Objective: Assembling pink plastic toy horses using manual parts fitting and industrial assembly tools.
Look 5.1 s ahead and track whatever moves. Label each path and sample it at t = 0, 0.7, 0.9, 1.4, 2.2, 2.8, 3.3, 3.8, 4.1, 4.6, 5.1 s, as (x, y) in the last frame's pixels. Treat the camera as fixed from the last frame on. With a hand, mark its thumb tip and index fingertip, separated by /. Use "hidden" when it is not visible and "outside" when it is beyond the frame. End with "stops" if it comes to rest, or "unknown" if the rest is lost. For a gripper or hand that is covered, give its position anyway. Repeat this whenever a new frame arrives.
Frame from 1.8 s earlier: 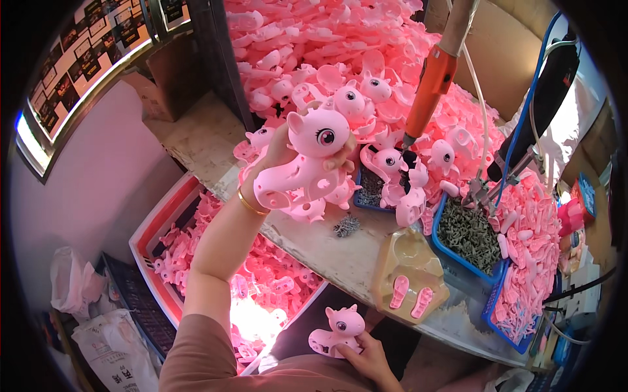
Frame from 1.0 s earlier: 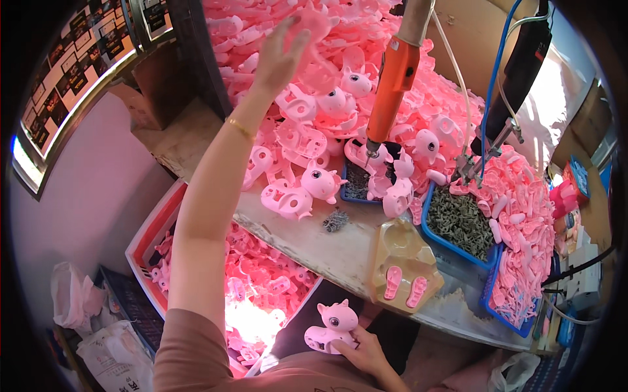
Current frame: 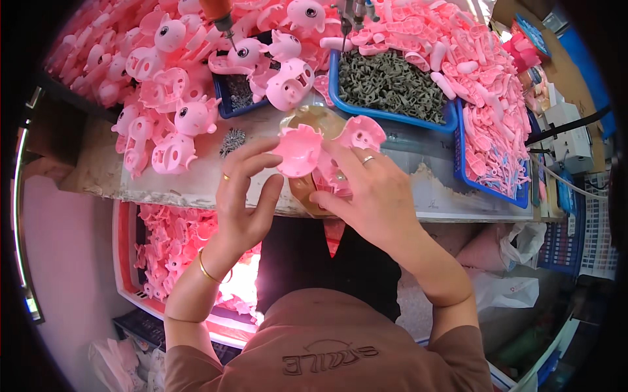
left hand: (278, 178)/(277, 159) (323, 201)/(317, 153) (312, 180)/(307, 131) (331, 195)/(331, 146) (351, 206)/(351, 151) (349, 204)/(345, 148) (348, 203)/(342, 146) (322, 196)/(313, 145) (322, 190)/(312, 146) (294, 117)/(290, 99) (288, 148)/(292, 135)
right hand: (329, 193)/(334, 148) (367, 182)/(351, 164) (368, 184)/(352, 167) (374, 184)/(370, 162) (371, 188)/(372, 159) (371, 191)/(370, 165) (371, 189)/(370, 166) (368, 188)/(367, 163) (370, 189)/(367, 164) (364, 190)/(363, 170) (425, 69)/(425, 64)

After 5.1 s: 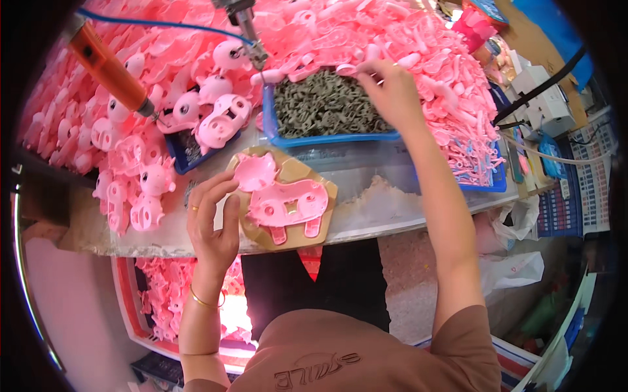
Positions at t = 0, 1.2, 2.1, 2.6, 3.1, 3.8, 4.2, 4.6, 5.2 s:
small grey connector: hidden (310, 147) (312, 203) (298, 205) (311, 202) (292, 204) (286, 215) (271, 208) (271, 211)
thin pink linkage rod: hidden hidden hidden (465, 137) (353, 189) (318, 199) (307, 211) (295, 209) (290, 210)
left hand: (234, 197)/(234, 185) (291, 191)/(282, 164) (293, 200)/(295, 198) (279, 200)/(285, 200) (300, 190)/(304, 195) (282, 191)/(291, 196) (282, 199)/(287, 209) (223, 189)/(227, 182) (276, 238)/(275, 217)
right hand: (359, 79)/(359, 73) (318, 148)/(316, 138) (454, 155)/(456, 149) (463, 144)/(465, 142) (358, 186)/(370, 168) (330, 198)/(351, 195) (309, 219)/(300, 207) (293, 212)/(289, 201) (292, 213)/(288, 202)

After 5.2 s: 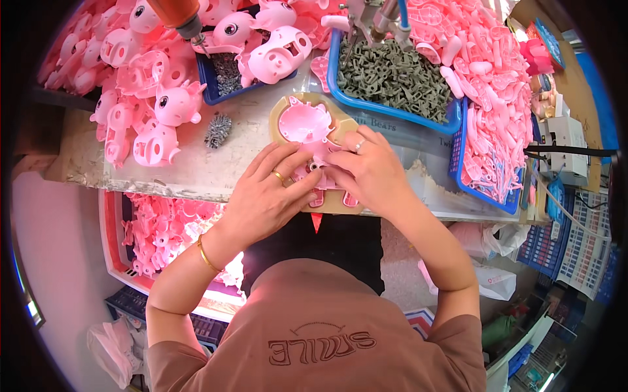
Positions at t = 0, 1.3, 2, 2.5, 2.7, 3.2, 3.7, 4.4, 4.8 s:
pink pony body half shell: (314, 147) (320, 150) (314, 159) (314, 159) (314, 159) (314, 159) (338, 169) (336, 158) (336, 158)
orange electric screwdriver: (177, 14) (177, 14) outside outside outside outside (409, 26) (444, 74) (439, 79)
left hand: (308, 195)/(314, 173) (310, 192)/(318, 171) (237, 71)/(237, 71) (234, 77)/(234, 76) (232, 74)/(235, 71) (249, 86)/(245, 82) (330, 163)/(325, 150) (339, 185)/(339, 162) (341, 185)/(337, 169)
right hand: (331, 173)/(331, 160) (346, 167)/(351, 160) (192, 15)/outside (274, 20)/outside (292, 24)/outside (319, 29)/(312, 19) (316, 73)/(306, 52) (365, 101)/(372, 69) (369, 107)/(374, 89)

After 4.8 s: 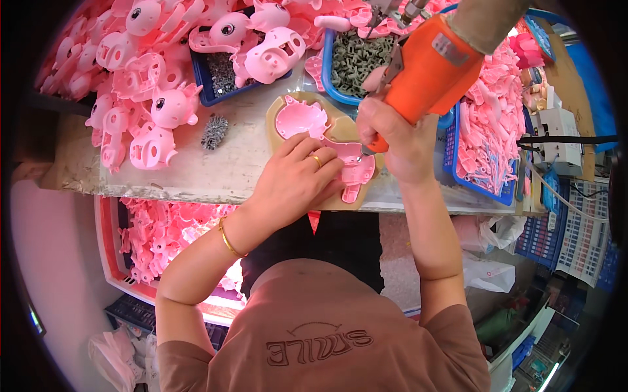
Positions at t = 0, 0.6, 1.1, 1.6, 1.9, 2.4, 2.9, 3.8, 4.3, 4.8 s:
pink pony body half shell: (334, 154) (333, 151) (328, 153) (322, 152) (320, 155) (323, 165) (321, 163) hidden hidden hidden
pink pony leg piece: (350, 193) (350, 193) (350, 193) (350, 193) (350, 193) (350, 193) (346, 206) hidden hidden hidden
orange electric screwdriver: (432, 73) (416, 83) (317, 13) outside stops
black pneumatic screwdriver with blue hose: (397, 12) (397, 12) outside outside (426, 15) (450, 39) outside outside stops
pink pony leg piece: hidden hidden hidden hidden hidden hidden hidden (385, 91) (340, 188) (349, 191)
left hand: (338, 182)/(334, 167) (339, 180)/(334, 166) (321, 190)/(326, 166) (306, 195)/(314, 170) (315, 195)/(319, 171) (313, 195)/(318, 173) (294, 200)/(296, 189) (301, 202)/(323, 166) (327, 221)/(345, 196) (340, 221)/(355, 199)
right hand: (365, 102)/(369, 85) (351, 111)/(362, 100) (325, 6)/outside unknown

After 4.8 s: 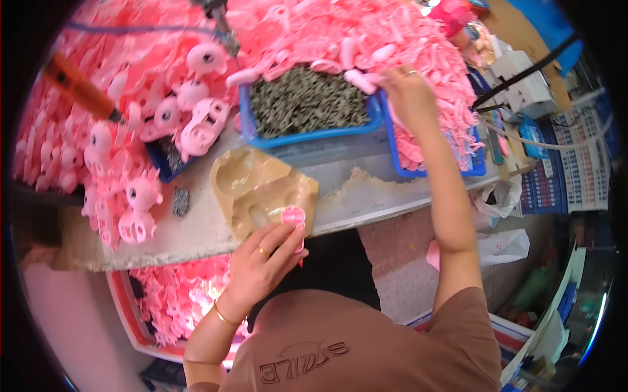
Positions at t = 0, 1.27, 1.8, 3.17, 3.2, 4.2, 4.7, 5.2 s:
pink pony body half shell: (140, 209) (140, 208) (146, 220) (174, 221) (178, 216) (263, 192) stops
pink pony leg piece: (375, 78) (261, 224) (257, 230) (263, 232) stops
left hand: (300, 251)/(302, 229) (166, 225)/(135, 207) (182, 237)/(141, 225) (219, 261)/(164, 226) (214, 257)/(169, 218) (282, 221)/(265, 182) (282, 219)/(267, 185) (280, 214)/(264, 179)
right hand: (382, 87)/(384, 77) (263, 210)/(258, 201) (254, 217)/(248, 211) (255, 240)/(231, 205) (254, 241)/(229, 200) (309, 211)/(294, 174) (299, 109)/(293, 95) (313, 102)/(311, 101)

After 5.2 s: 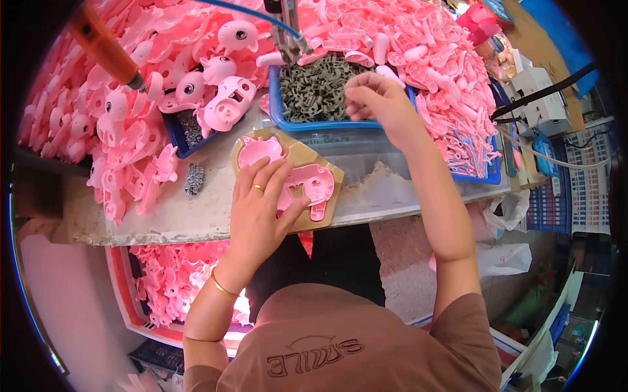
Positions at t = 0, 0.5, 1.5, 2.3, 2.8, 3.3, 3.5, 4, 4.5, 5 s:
small grey connector: (350, 100) (309, 185) (311, 186) hidden hidden hidden hidden hidden hidden hidden
small grey connector: hidden hidden hidden (303, 187) (304, 186) (301, 200) (290, 187) (278, 189) (278, 192) (274, 187)
thin pink linkage rod: hidden hidden (452, 134) (323, 185) (322, 180) (316, 197) (310, 189) (297, 189) (295, 190) hidden
left hand: (303, 200)/(290, 162) (312, 192)/(315, 174) (299, 178)/(307, 175) (296, 169)/(305, 172) (295, 172)/(300, 172) (293, 182)/(303, 184) (241, 166)/(248, 158) (254, 189)/(255, 180) (262, 198)/(264, 188) (274, 211)/(274, 192)
right hand: (347, 91)/(345, 91) (355, 174)/(348, 165) (466, 127)/(459, 124) (340, 193)/(336, 180) (336, 189)/(335, 183) (317, 203)/(310, 191) (304, 193)/(301, 182) (291, 195)/(291, 185) stops

